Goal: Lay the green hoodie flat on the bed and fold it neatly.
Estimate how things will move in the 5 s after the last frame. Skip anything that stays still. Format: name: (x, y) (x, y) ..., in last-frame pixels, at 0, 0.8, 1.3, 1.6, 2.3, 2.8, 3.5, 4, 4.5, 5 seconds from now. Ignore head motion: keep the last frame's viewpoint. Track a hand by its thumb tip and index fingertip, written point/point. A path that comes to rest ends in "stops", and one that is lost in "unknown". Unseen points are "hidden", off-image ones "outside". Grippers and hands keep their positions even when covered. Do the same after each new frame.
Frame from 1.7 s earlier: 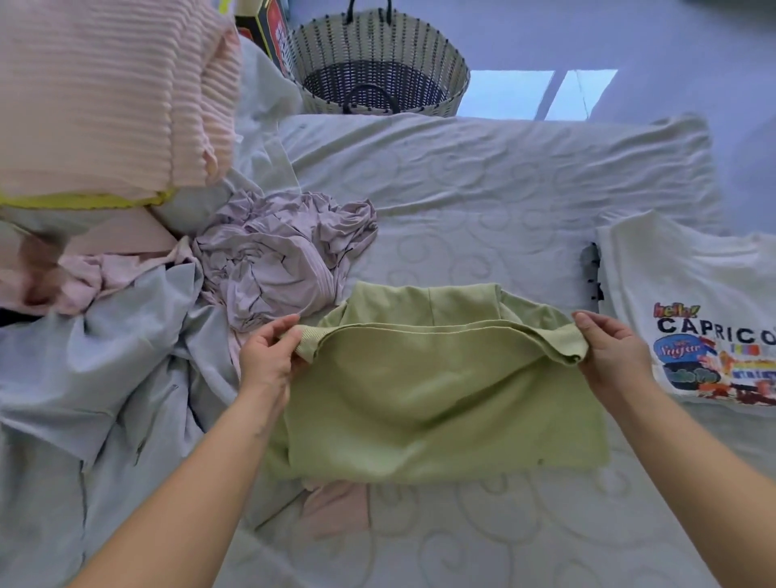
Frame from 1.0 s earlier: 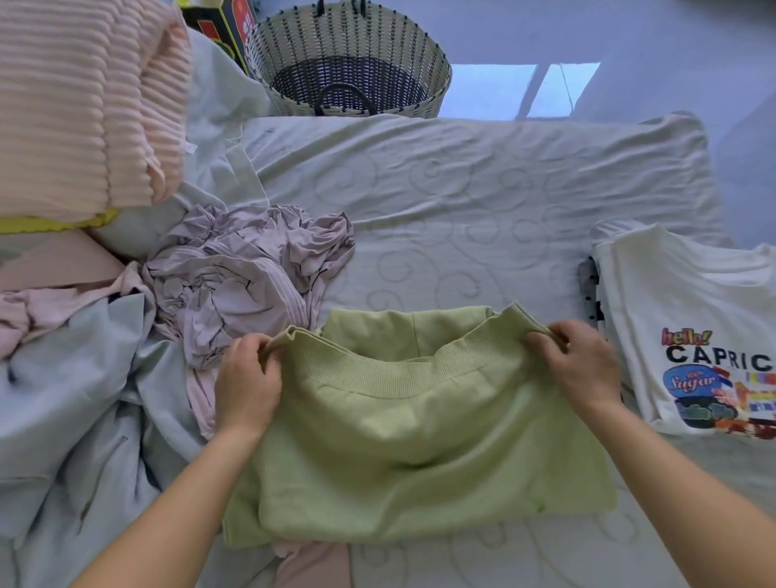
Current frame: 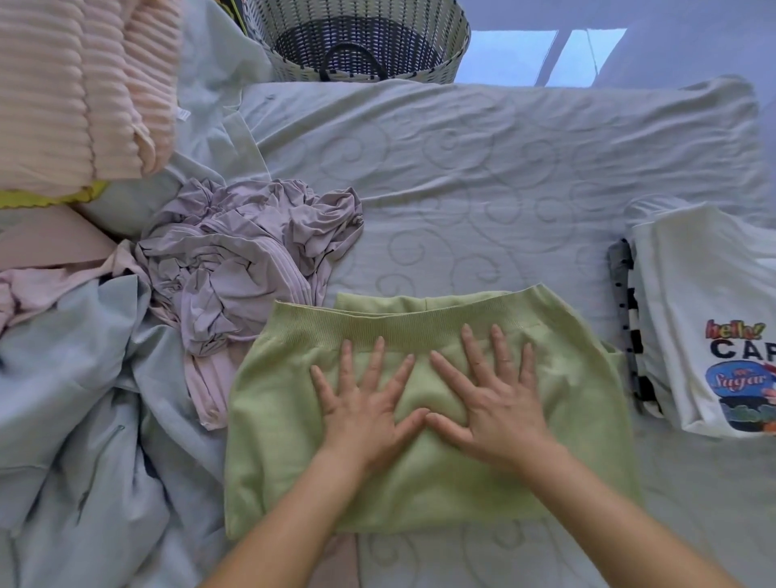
green hoodie: (430, 410) (443, 408) (444, 409) (444, 409) (445, 413) (443, 414) (456, 417) (464, 415) (460, 411) (466, 409)
left hand: (430, 403)/(411, 352) (286, 453)/(238, 419) (266, 434)/(216, 412) (276, 458)/(209, 445) (293, 477)/(246, 483) (283, 466)/(239, 443) (323, 475)/(262, 411) (294, 379)/(275, 408) (278, 407)/(283, 394) (302, 366)/(301, 413)
right hand: (427, 408)/(438, 356) (416, 466)/(421, 422) (394, 432)/(411, 380) (396, 436)/(410, 384) (401, 443)/(411, 389) (401, 456)/(409, 391) (363, 437)/(393, 380) (369, 457)/(341, 397) (274, 426)/(279, 380) (397, 396)/(413, 360)

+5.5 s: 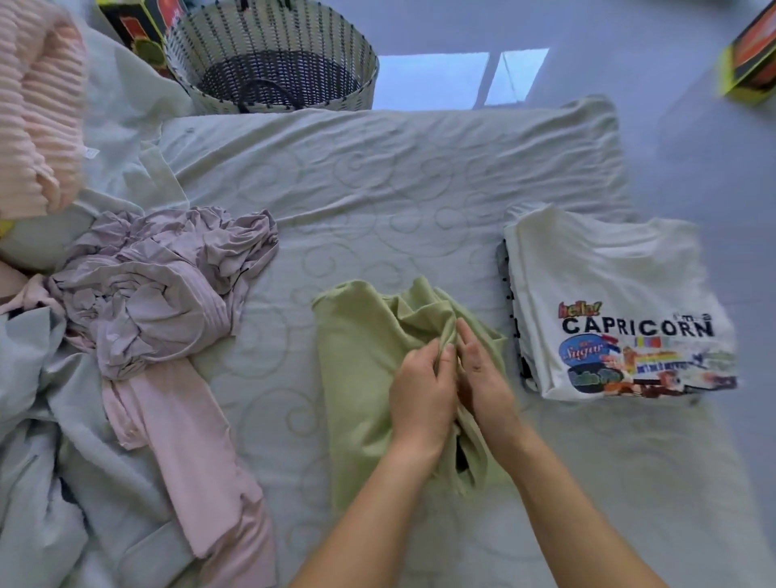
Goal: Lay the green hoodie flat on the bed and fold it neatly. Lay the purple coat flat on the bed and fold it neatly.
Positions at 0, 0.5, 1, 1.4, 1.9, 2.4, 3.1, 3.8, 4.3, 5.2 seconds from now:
green hoodie: (398, 382) (393, 382) (397, 387) (410, 396) (418, 397) (407, 392) (583, 310) (576, 308) (609, 275) (609, 275)
purple zip-up coat: (160, 285) (160, 285) (160, 285) (160, 285) (160, 285) (160, 285) (160, 285) (160, 285) (160, 285) (185, 280)
left hand: (450, 345)/(454, 362) (474, 361)/(472, 350) (447, 348)/(447, 327) (454, 386)/(435, 338) (426, 367)/(404, 322) (412, 375)/(342, 325) (629, 258)/(569, 215) (621, 286)/(598, 244) (420, 367)/(388, 320) (39, 484)/(37, 420)
right hand: (457, 341)/(446, 317) (471, 406)/(467, 349) (479, 408)/(497, 344) (479, 401)/(479, 357) (452, 391)/(465, 352) (454, 367)/(476, 320) (694, 274)/(707, 244) (638, 284)/(636, 245) (550, 310)/(540, 276) (206, 317)/(233, 284)

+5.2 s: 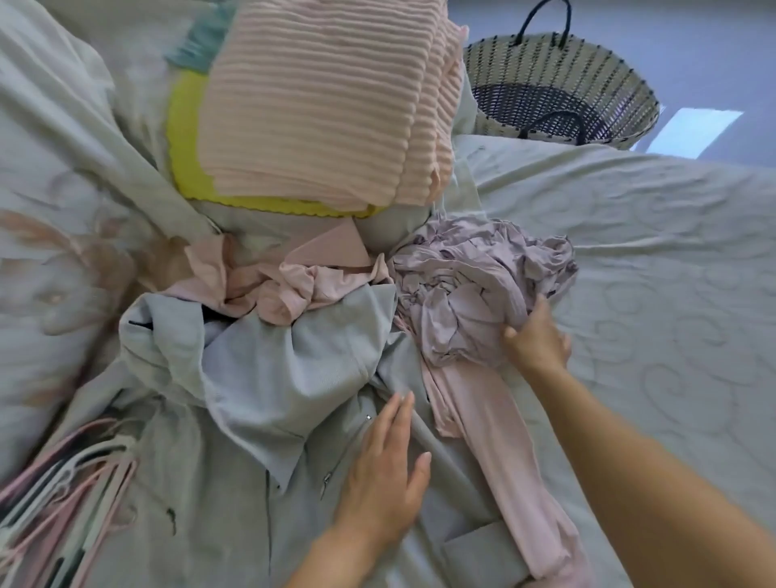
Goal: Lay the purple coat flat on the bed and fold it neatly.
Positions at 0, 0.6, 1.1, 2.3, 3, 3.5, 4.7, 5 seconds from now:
purple zip-up coat: (475, 285) (507, 358) (527, 407) (581, 423) outside hidden (556, 476) (556, 476)
left hand: (429, 453)/(412, 390) (487, 447)/(448, 373) (503, 461)/(454, 413) (598, 300)/(529, 233) unknown
right hand: (508, 327)/(534, 301) (680, 510)/(682, 471) (683, 541)/(671, 516) outside unknown

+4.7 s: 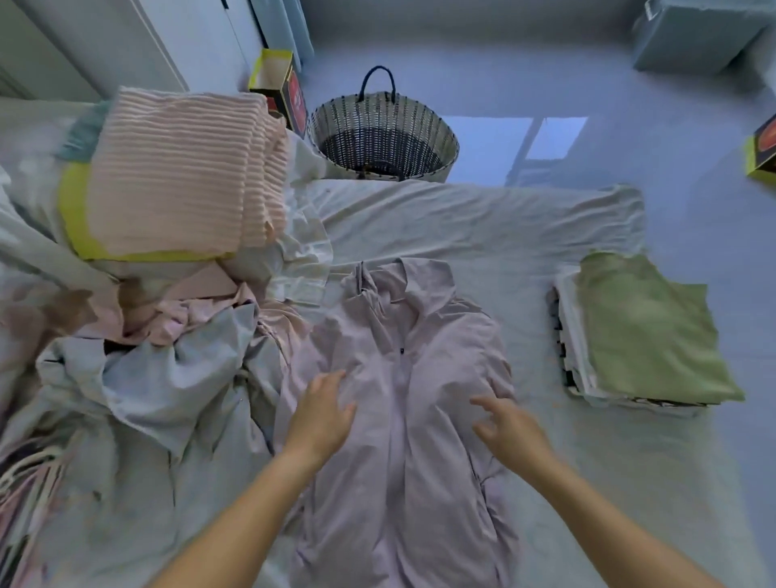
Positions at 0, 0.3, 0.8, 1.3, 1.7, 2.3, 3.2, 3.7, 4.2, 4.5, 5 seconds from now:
purple zip-up coat: (403, 430) (403, 430) (404, 404) (404, 397) (402, 383) (403, 404) (401, 408) (404, 420) stops
left hand: (354, 396)/(343, 368) (400, 389)/(392, 359) (408, 403)/(409, 372) (410, 401)/(406, 367) (410, 402)/(406, 372) (390, 431)/(390, 402) outside/(378, 583) (382, 563)/(369, 564) (294, 543)/(308, 534) (288, 529)/(299, 521) (303, 532)/(305, 530)
right hand: (471, 421)/(467, 398) (415, 362)/(414, 356) (401, 366)/(407, 350) (404, 353)/(412, 352) (406, 279)/(414, 280) (443, 410)/(449, 388) (476, 559)/(476, 565) (487, 541)/(488, 545) (520, 490)/(512, 502) (546, 502)/(531, 492) (576, 520)/(561, 508)

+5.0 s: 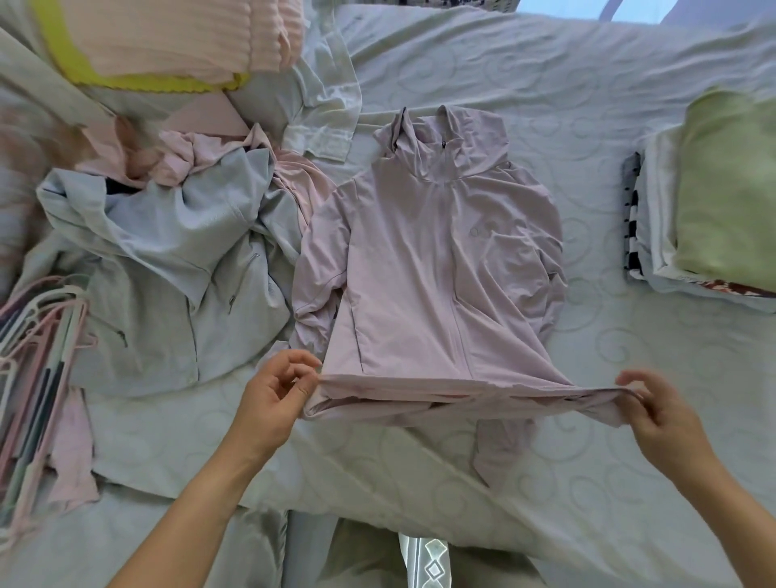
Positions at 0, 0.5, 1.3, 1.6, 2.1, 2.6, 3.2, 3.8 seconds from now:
purple zip-up coat: (436, 276) (437, 278) (439, 272) (440, 274) (444, 278) (422, 307) (419, 307) (442, 306)
left hand: (320, 372)/(322, 368) (304, 392)/(340, 372) (290, 366)/(300, 322) (331, 373)/(319, 380) (260, 325)/(267, 331) (250, 433)/(248, 440) (501, 331)/(488, 311) (552, 344)/(532, 327)
right hand: (622, 395)/(611, 379) (640, 397)/(590, 368) (595, 369)/(588, 370) (595, 389)/(597, 396) (645, 356)/(639, 368) (541, 476)/(535, 469) (533, 374)/(535, 377) (658, 345)/(661, 357)

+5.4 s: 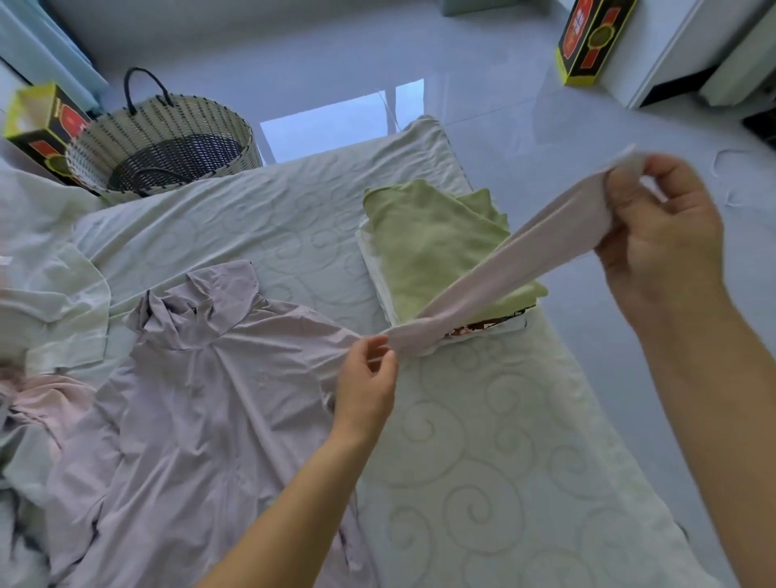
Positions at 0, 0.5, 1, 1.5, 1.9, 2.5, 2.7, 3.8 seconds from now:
purple zip-up coat: (212, 443) (206, 452) (116, 490) (198, 481) (217, 478) (279, 498) (287, 490) outside
left hand: (390, 351)/(389, 338) (341, 429)/(324, 412) (311, 541)/(330, 526) outside outside outside outside outside
right hand: (609, 165)/(625, 163) (695, 179)/(684, 188) (251, 209)/(251, 217) (166, 479)/(202, 443) (345, 584)/(383, 537) outside/(472, 546) outside/(470, 546) (74, 511)/(74, 454)

